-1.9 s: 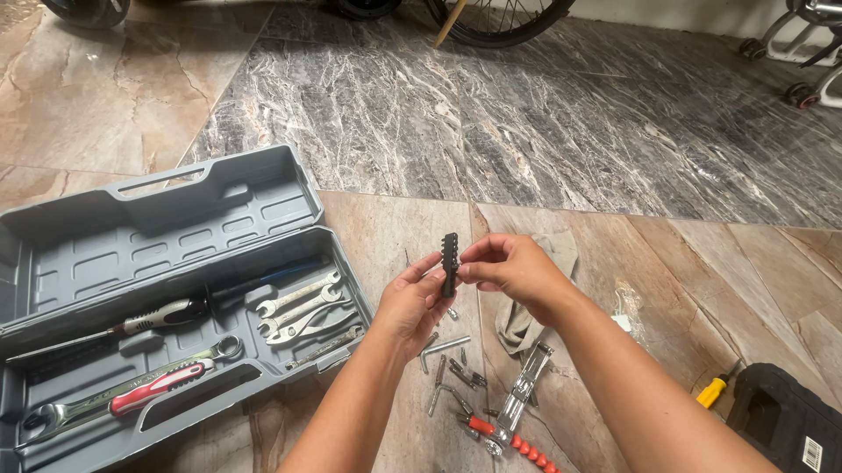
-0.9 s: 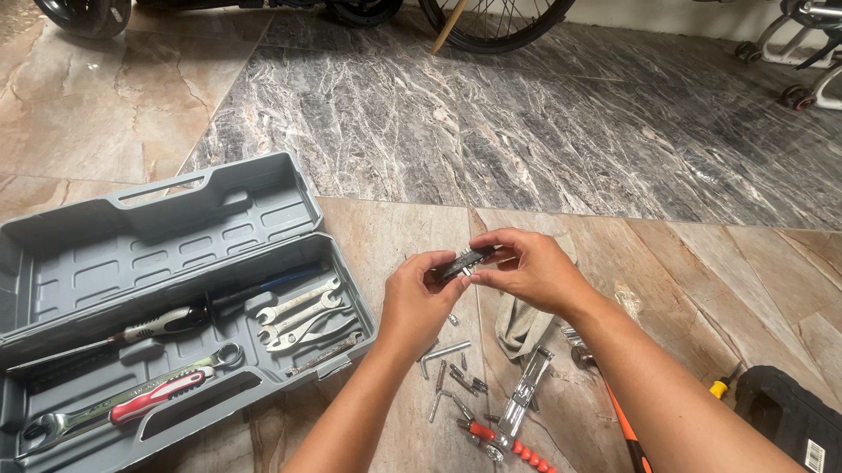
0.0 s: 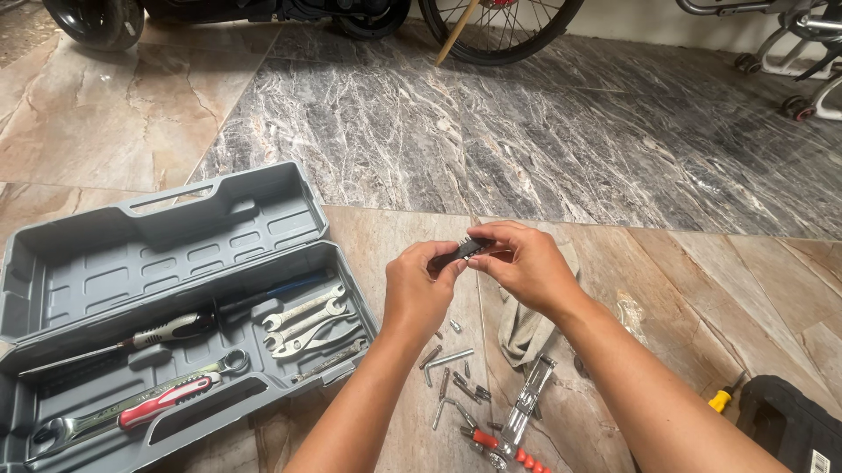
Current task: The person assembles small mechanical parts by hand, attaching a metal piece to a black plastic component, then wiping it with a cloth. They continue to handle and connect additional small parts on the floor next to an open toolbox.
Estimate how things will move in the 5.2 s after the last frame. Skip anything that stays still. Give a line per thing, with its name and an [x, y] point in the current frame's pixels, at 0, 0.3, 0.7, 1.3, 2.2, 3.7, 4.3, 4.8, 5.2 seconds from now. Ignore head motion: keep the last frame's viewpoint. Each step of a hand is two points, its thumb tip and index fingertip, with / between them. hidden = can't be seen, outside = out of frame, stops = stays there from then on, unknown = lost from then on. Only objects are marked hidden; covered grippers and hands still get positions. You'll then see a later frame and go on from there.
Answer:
black plastic bit holder: [459, 254] [460, 253] [461, 251] [461, 252] [479, 269] [432, 333] [436, 304] [453, 270] [470, 253]
small metal screwdriver bit: hidden hidden hidden hidden hidden hidden [464, 311] [473, 270] [490, 253]
left hand: [461, 262]/[454, 247] [461, 262]/[455, 248] [462, 260]/[456, 246] [464, 261]/[459, 246] [469, 276]/[474, 269] [425, 332]/[427, 328] [431, 311]/[432, 298] [450, 278]/[451, 266] [466, 264]/[461, 247]
right hand: [472, 263]/[469, 234] [474, 261]/[471, 234] [473, 260]/[470, 233] [476, 261]/[473, 234] [492, 261]/[483, 243] [477, 357]/[465, 347] [469, 304]/[467, 304] [482, 265]/[477, 261] [501, 251]/[499, 248]

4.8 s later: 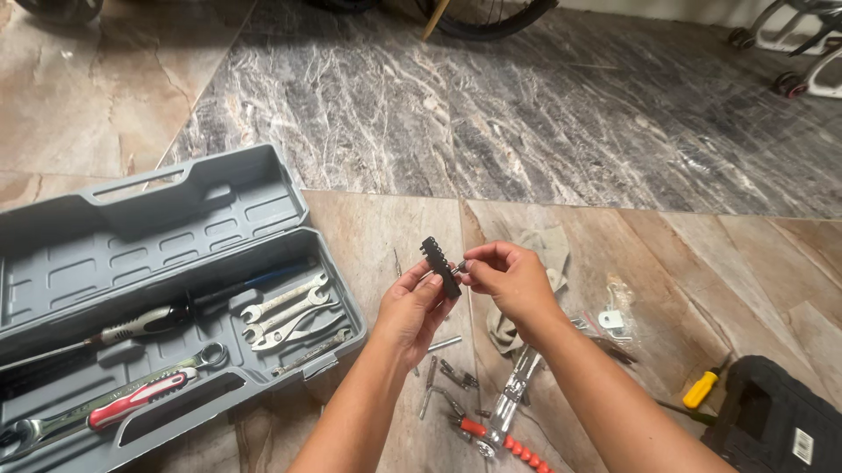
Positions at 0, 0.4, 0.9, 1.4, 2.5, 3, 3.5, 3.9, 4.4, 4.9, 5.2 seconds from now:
black plastic bit holder: [441, 268] [457, 250] [474, 241] [472, 238] [461, 252] [459, 252] [459, 250] [457, 252] [455, 253] [424, 280] [424, 320]
small metal screwdriver bit: [460, 268] [479, 251] [492, 248] hidden hidden hidden hidden hidden hidden hidden hidden
left hand: [437, 276]/[439, 263] [453, 262]/[449, 244] [470, 256]/[462, 233] [470, 248]/[460, 239] [454, 245]/[445, 253] [450, 247]/[445, 255] [449, 244]/[444, 255] [447, 246]/[442, 257] [461, 261]/[454, 253] [425, 284]/[417, 276] [433, 330]/[422, 313]
right hand: [470, 263]/[465, 259] [490, 249]/[487, 246] [498, 250]/[494, 246] [489, 265]/[490, 234] [487, 273]/[479, 250] [485, 272]/[477, 251] [483, 269]/[474, 251] [480, 272]/[471, 254] [474, 284]/[470, 253] [467, 313]/[469, 317] [484, 361]/[471, 361]

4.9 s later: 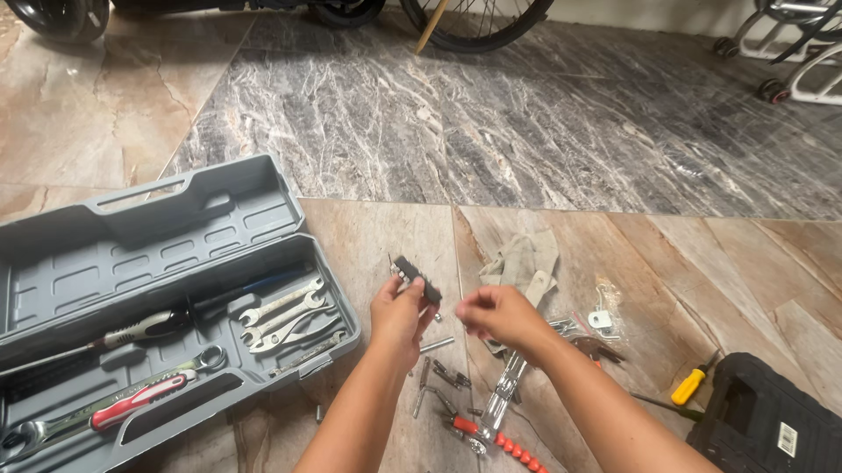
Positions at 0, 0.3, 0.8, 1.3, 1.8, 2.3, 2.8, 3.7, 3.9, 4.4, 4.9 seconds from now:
black plastic bit holder: [417, 280] [419, 319] [429, 328] [424, 296] [424, 281] [428, 264] [457, 252] stops
small metal screwdriver bit: hidden hidden [465, 371] [439, 296] [438, 290] [441, 278] [455, 274] hidden hidden hidden hidden
left hand: [418, 284]/[411, 276] [427, 329]/[417, 313] [425, 342]/[419, 320] [422, 314]/[419, 289] [423, 302]/[417, 275] [424, 285]/[412, 262] [434, 263]/[431, 242] [441, 258]/[415, 232] [441, 256]/[419, 235] [439, 254]/[428, 239] [439, 258]/[433, 241]
right hand: [459, 311]/[461, 315] [477, 359]/[465, 359] [478, 373]/[473, 367] [453, 298]/[450, 290] [445, 293]/[442, 284] [450, 284]/[447, 277] [460, 279]/[475, 240] [459, 274]/[459, 236] [459, 273]/[458, 238] stops

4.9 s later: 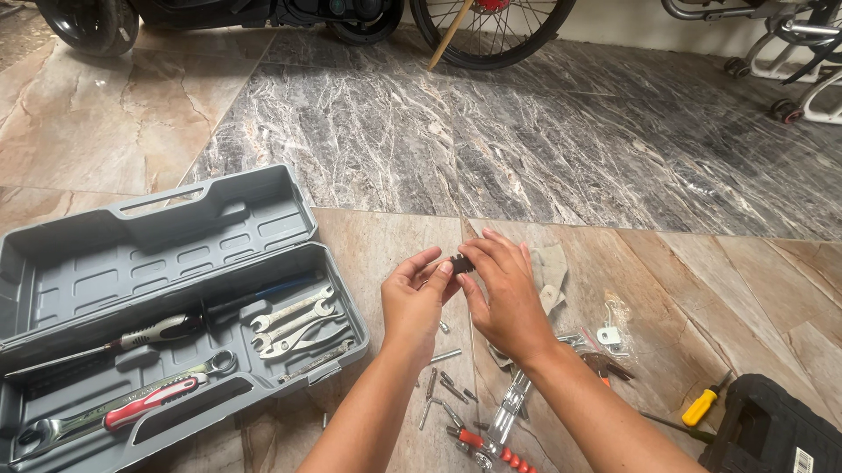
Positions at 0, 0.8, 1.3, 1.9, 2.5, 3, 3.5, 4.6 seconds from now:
black plastic bit holder: [460, 264] [467, 282] [437, 315] [426, 330] [420, 287] [430, 268] [450, 250] [457, 252]
small metal screwdriver bit: hidden hidden hidden hidden [460, 294] [452, 277] [476, 268] [474, 276]
left hand: [447, 266]/[441, 249] [452, 290]/[457, 282] [436, 323]/[431, 317] [427, 337]/[424, 331] [423, 297]/[426, 295] [432, 280]/[436, 274] [450, 263]/[456, 250] [455, 265]/[459, 257]
right hand: [463, 281]/[461, 250] [478, 268]/[475, 248] [466, 354]/[460, 340] [477, 386]/[468, 380] [472, 291]/[467, 286] [460, 283]/[452, 274] [483, 267]/[478, 265] [481, 274]/[477, 272]

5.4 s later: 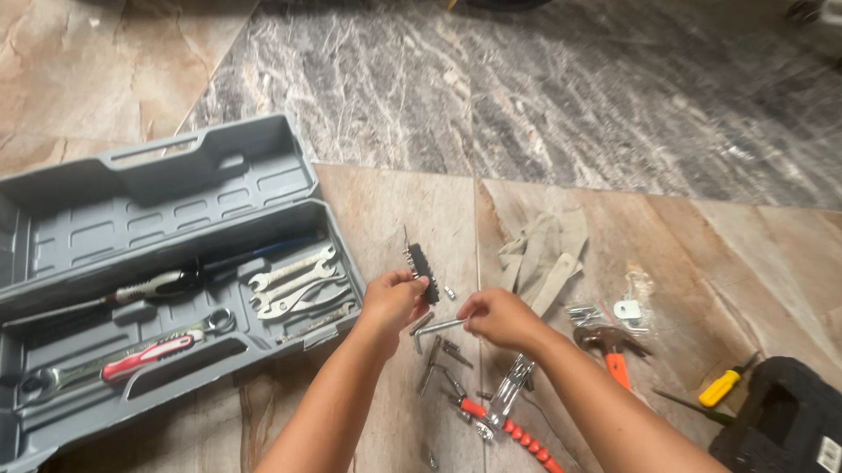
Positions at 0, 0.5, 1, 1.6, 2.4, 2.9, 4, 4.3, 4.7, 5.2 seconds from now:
black plastic bit holder: [422, 273] [414, 295] [422, 284] [432, 260] [437, 250] stops
small metal screwdriver bit: hidden hidden hidden [461, 266] [481, 252] [472, 254] [467, 245] [467, 240] [467, 241] hidden
left hand: [424, 280]/[422, 278] [416, 299]/[412, 297] [422, 291]/[418, 288] [433, 265]/[433, 264] [439, 260]/[440, 256] [439, 256]/[442, 253] [439, 250]/[441, 252] stops
right hand: [466, 326]/[461, 320] [468, 328]/[458, 324] [471, 333]/[470, 325] [471, 261]/[465, 258] [489, 248]/[476, 233] [482, 244]/[478, 241] [475, 263]/[471, 234] [470, 256]/[470, 234] [472, 256]/[469, 238] [471, 265]/[466, 252]

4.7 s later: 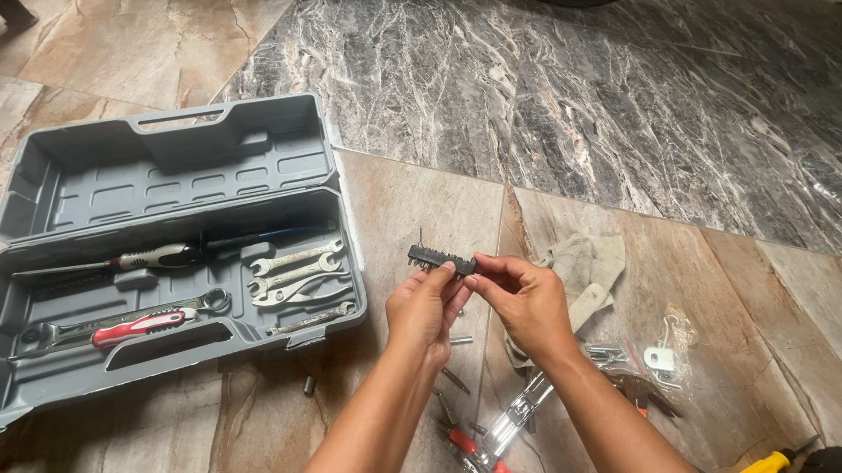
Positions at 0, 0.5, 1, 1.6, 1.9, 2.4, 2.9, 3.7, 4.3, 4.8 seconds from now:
black plastic bit holder: [441, 260] [441, 266] [444, 263] [413, 276] [357, 278] [305, 237] [302, 237] hidden hidden hidden
screwdriver with black and white handle: [130, 260] [130, 260] [130, 260] [130, 260] [130, 260] [130, 260] [130, 260] [163, 256] [151, 257] [113, 263]
left hand: [447, 267]/[445, 271] [446, 272]/[447, 275] [453, 268]/[448, 271] [419, 277]/[413, 279] [318, 272]/[328, 264] [146, 290]/[144, 279] [103, 294]/[92, 268] [118, 279]/[113, 281] [90, 297]/[84, 283] [118, 308]/[111, 282]
right hand: [473, 282]/[475, 260] [471, 291]/[468, 276] [472, 292]/[477, 271] [426, 295]/[426, 270] [370, 286]/[370, 265] [328, 240]/[331, 230] [318, 233]/[316, 225] [239, 244]/[235, 232] [227, 258]/[224, 250] [232, 284]/[235, 276]

